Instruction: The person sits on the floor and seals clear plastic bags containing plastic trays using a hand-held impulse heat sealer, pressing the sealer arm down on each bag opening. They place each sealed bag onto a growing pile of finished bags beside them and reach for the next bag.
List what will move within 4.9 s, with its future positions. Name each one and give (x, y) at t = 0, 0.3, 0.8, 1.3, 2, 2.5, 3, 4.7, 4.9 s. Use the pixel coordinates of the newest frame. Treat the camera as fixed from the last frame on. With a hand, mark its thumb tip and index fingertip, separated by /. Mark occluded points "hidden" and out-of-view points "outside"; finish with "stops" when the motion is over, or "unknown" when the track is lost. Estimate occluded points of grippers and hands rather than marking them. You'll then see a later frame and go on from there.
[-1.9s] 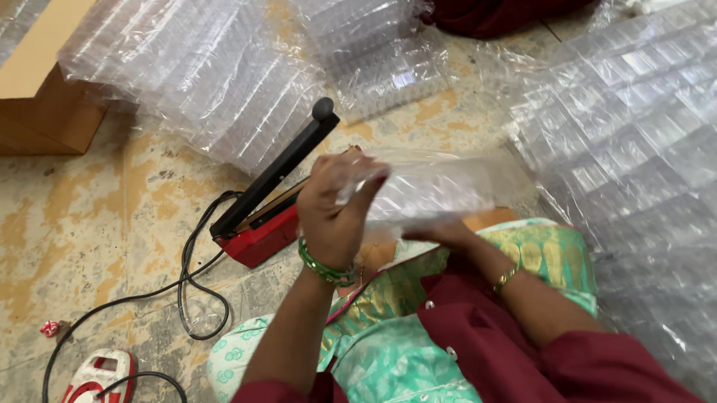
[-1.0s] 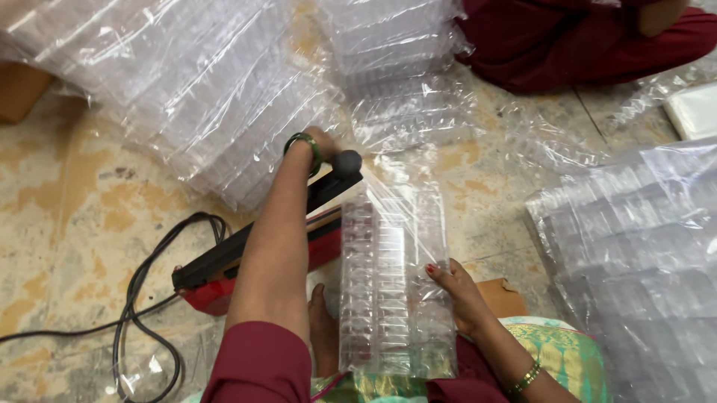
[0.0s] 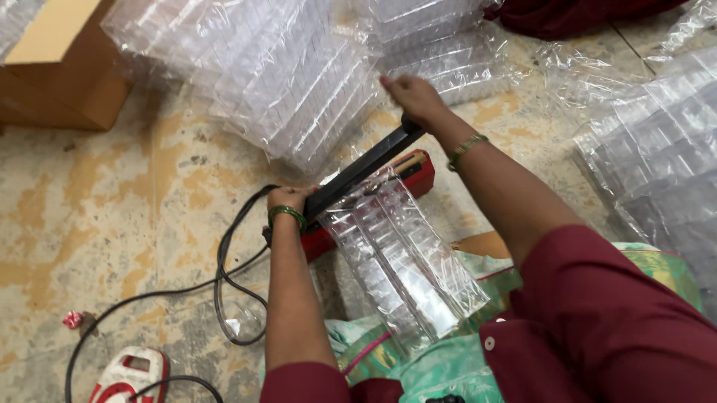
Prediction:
clear bag of plastic trays: (401, 263) (404, 265) (401, 277) (397, 276) (402, 263) (415, 252) (500, 123) (443, 69) (443, 69)
left hand: (316, 184)/(308, 190) (319, 187)/(309, 191) (316, 202)/(307, 208) (314, 202)/(304, 207) (354, 255)/(310, 247) (381, 250)/(376, 245) (421, 278)/(416, 276) (400, 286)/(400, 278) (403, 284)/(405, 277)
right hand: (382, 78)/(392, 97) (386, 98)/(390, 116) (386, 128)/(408, 140) (385, 129)/(406, 139) (401, 101)/(424, 97) (435, 244)/(430, 242) (529, 103)/(524, 116) outside outside

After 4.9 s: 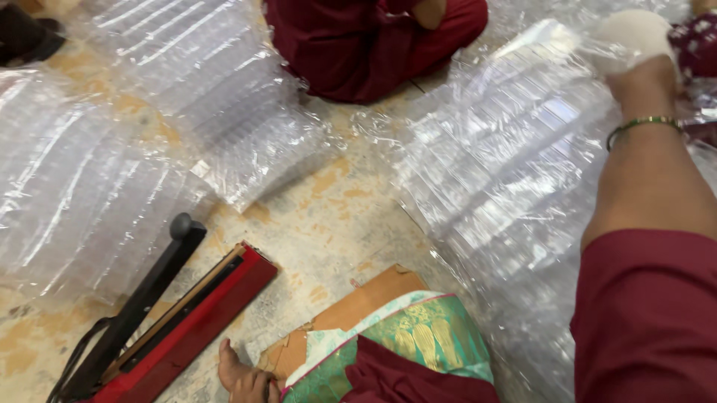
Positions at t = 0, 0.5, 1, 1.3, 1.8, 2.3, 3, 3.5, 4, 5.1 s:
clear bag of plastic trays: (499, 98) (531, 68) (351, 226) (227, 335) (226, 370) outside outside (281, 317) (362, 261) (291, 335)
left hand: (276, 374)/(275, 366) (283, 371)/(281, 363) (248, 344)/(240, 339) outside/(31, 399) outside outside outside outside (208, 168)/(229, 173) (180, 279)/(169, 290)
right hand: (604, 73)/(648, 63) outside unknown

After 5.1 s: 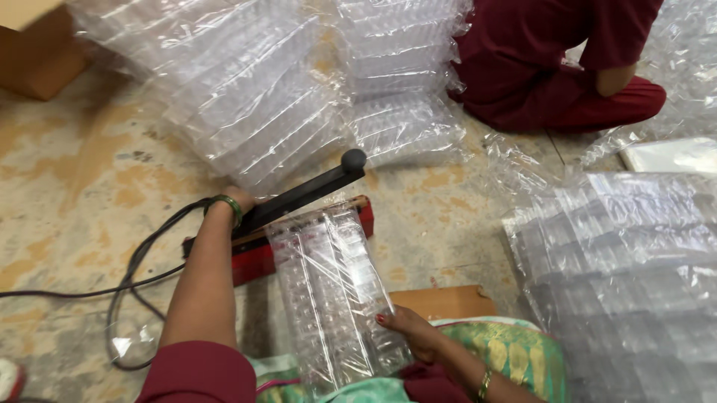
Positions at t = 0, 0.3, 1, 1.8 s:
clear bag of plastic trays: (334, 297) (325, 295) (341, 297) (343, 308)
left hand: (276, 199)/(258, 203) (265, 199)/(252, 203) (270, 204)/(260, 207) (274, 220)/(264, 223)
right hand: (381, 318)/(370, 312) (366, 313)/(360, 306) (348, 125)/(363, 132) (353, 170)/(367, 185)

